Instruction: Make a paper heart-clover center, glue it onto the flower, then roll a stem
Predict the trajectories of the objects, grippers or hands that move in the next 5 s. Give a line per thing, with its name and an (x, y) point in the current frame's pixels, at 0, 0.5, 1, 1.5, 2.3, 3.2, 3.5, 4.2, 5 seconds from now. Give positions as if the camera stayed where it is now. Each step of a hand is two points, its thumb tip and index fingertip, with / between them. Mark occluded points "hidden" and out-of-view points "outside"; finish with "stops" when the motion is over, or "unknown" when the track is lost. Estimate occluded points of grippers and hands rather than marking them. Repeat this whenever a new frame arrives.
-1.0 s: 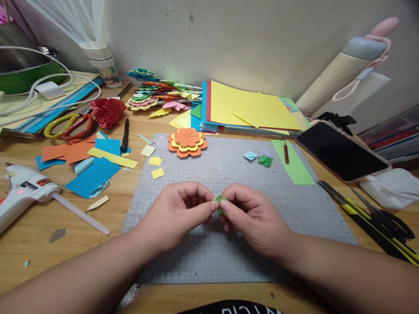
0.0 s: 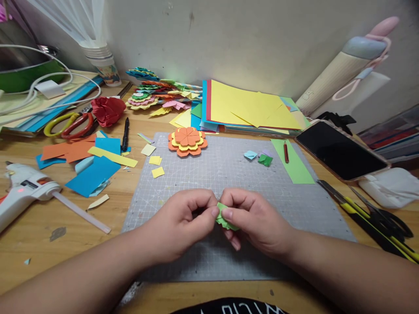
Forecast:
light green folded paper heart: (224, 217) (223, 224) (225, 218) (226, 219) (222, 213) (219, 228) (219, 197) (220, 203) (218, 203)
left hand: (221, 209)/(208, 227) (223, 211)/(205, 231) (222, 205)/(211, 226) (229, 218)/(210, 234) (217, 197)/(213, 209) (222, 208)/(210, 224) (218, 202)/(211, 203) (213, 203)/(210, 208) (214, 190)/(211, 206)
right hand: (218, 210)/(228, 222) (218, 218)/(230, 227) (219, 210)/(230, 222) (218, 212)/(228, 224) (218, 204)/(229, 220) (215, 215)/(227, 232) (221, 193)/(222, 210) (217, 203)/(221, 208) (218, 198)/(221, 205)

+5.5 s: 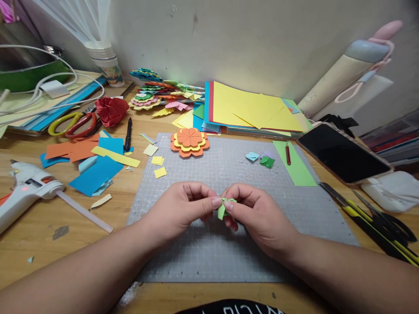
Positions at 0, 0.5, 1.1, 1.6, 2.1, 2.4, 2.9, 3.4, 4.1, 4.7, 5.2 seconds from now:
light green folded paper heart: (224, 207) (222, 197) (220, 195) (225, 202) (219, 196) (217, 200) (218, 201) (218, 199) (216, 196) (218, 205) (221, 216)
left hand: (225, 201)/(216, 210) (220, 191)/(214, 197) (218, 191)/(207, 203) (225, 206)/(218, 209) (223, 196)/(208, 191) (225, 209)/(220, 200) (224, 200)/(216, 209) (223, 201)/(218, 207) (223, 198)/(214, 207) (225, 204)/(220, 214) (227, 216)/(217, 221)
right hand: (220, 205)/(226, 212) (219, 197)/(223, 209) (221, 197)/(223, 212) (225, 199)/(232, 218) (221, 207)/(229, 215) (222, 204)/(231, 210) (228, 194)/(226, 200) (223, 197)/(226, 204) (219, 200)/(225, 206) (220, 205)/(228, 215) (221, 216)/(236, 228)

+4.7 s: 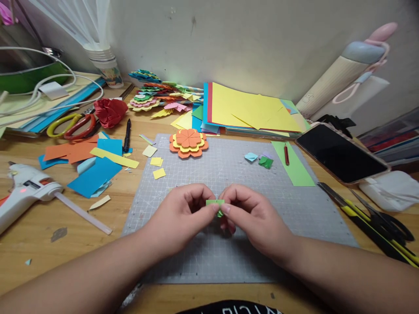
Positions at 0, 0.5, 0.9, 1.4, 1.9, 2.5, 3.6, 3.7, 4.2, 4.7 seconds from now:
light green folded paper heart: (216, 206) (220, 217) (215, 208) (218, 211) (221, 203) (213, 194) (212, 199) (211, 199) (208, 197) (209, 200)
left hand: (224, 205)/(218, 215) (225, 217)/(215, 222) (219, 205)/(208, 212) (223, 211)/(213, 218) (220, 206)/(219, 209) (219, 196)/(209, 198) (219, 202)/(213, 212) (219, 202)/(210, 212) (211, 199)/(205, 208) (211, 200)/(204, 213)
right hand: (219, 206)/(227, 215) (219, 217)/(234, 229) (220, 207)/(227, 220) (217, 219)/(230, 231) (227, 199)/(238, 218) (220, 200)/(224, 205) (220, 201)/(226, 206) (218, 202)/(225, 205) (217, 197)/(221, 199) (217, 199)/(220, 201)

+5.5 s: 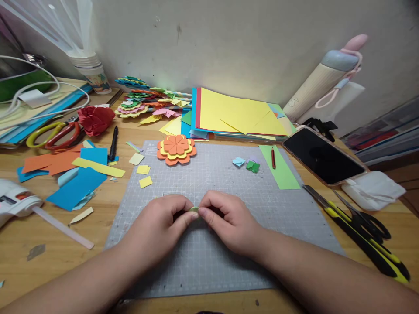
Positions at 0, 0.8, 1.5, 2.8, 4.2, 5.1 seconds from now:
light green folded paper heart: (195, 209) (202, 200) (196, 191) (202, 208) (197, 220) (185, 189)
light blue folded paper heart: (238, 161) (238, 161) hidden (191, 206) (192, 213) (186, 197)
purple folded paper heart: (252, 160) (252, 160) hidden (198, 213) (198, 205) (197, 213)
dark green folded paper heart: (253, 167) (253, 167) (206, 201) (203, 227) stops
left hand: (195, 213)/(189, 225) (202, 209)/(198, 215) (177, 198)/(184, 193) (193, 208)/(196, 201) (198, 218)/(198, 208) (188, 194)/(180, 184)
right hand: (200, 211)/(204, 221) (206, 197)/(209, 202) (198, 186)/(198, 191) (207, 203)/(211, 213) (200, 213)/(201, 224) (202, 220)/(194, 215)

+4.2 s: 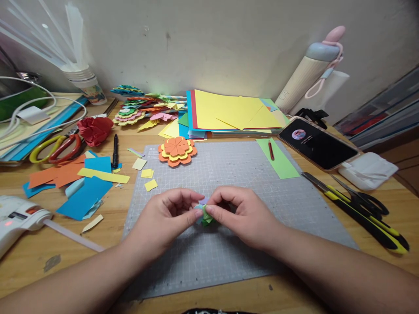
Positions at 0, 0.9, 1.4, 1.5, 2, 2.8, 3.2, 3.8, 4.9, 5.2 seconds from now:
light green folded paper heart: (206, 215) (191, 187) (190, 185) (193, 187) (193, 188) (198, 194) (198, 194) (199, 196) (196, 198) (181, 186)
light blue folded paper heart: (199, 210) (191, 197) (193, 195) (195, 198) (196, 199) (198, 206) (198, 208) (201, 210) (203, 213) (192, 199)
purple folded paper heart: (204, 201) (204, 211) (211, 195) (212, 192) (211, 193) (208, 200) (208, 200) (208, 201) (206, 196) (193, 183)
left hand: (207, 212)/(205, 203) (194, 191)/(185, 183) (197, 190)/(188, 184) (199, 192)/(191, 186) (199, 193)/(192, 189) (203, 197)/(199, 194) (203, 197)/(199, 196) (205, 201)/(198, 199) (210, 202)/(201, 205) (196, 187)/(189, 191)
right hand: (208, 208)/(211, 218) (210, 215)/(202, 210) (212, 193)/(218, 188) (212, 192)/(210, 180) (211, 193)/(214, 190) (206, 197)/(210, 198) (208, 197)/(209, 197) (206, 197)/(210, 198) (203, 200)/(211, 202) (208, 203)/(217, 203)

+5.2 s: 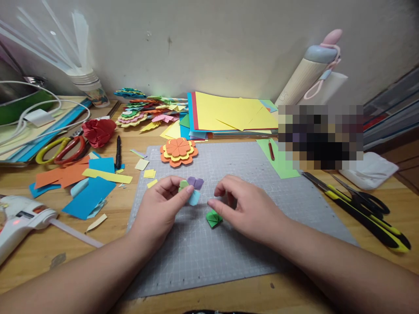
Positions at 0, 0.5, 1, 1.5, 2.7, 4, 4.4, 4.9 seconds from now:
light green folded paper heart: (183, 185) (182, 183) (181, 184) (189, 191) (190, 191) (191, 191) (188, 189) (195, 194)
light blue folded paper heart: (194, 198) (192, 195) (196, 194) (202, 201) (203, 202) (203, 202) (201, 200) (205, 196)
dark green folded paper heart: (214, 219) (206, 220) (212, 195) (209, 196) (210, 197) (211, 192) (209, 188) (207, 182)
left hand: (197, 186)/(191, 190) (196, 185)/(188, 186) (195, 186)/(188, 184) (203, 192)/(194, 191) (204, 193)/(192, 194) (205, 193)/(196, 193) (202, 188)/(193, 190) (202, 187)/(193, 188)
right hand: (209, 202)/(218, 202) (206, 222)/(211, 228) (211, 194)/(218, 194) (209, 196)/(216, 192) (212, 192)/(215, 192) (209, 193)/(218, 201) (202, 202)/(207, 204) (207, 194)/(214, 196)

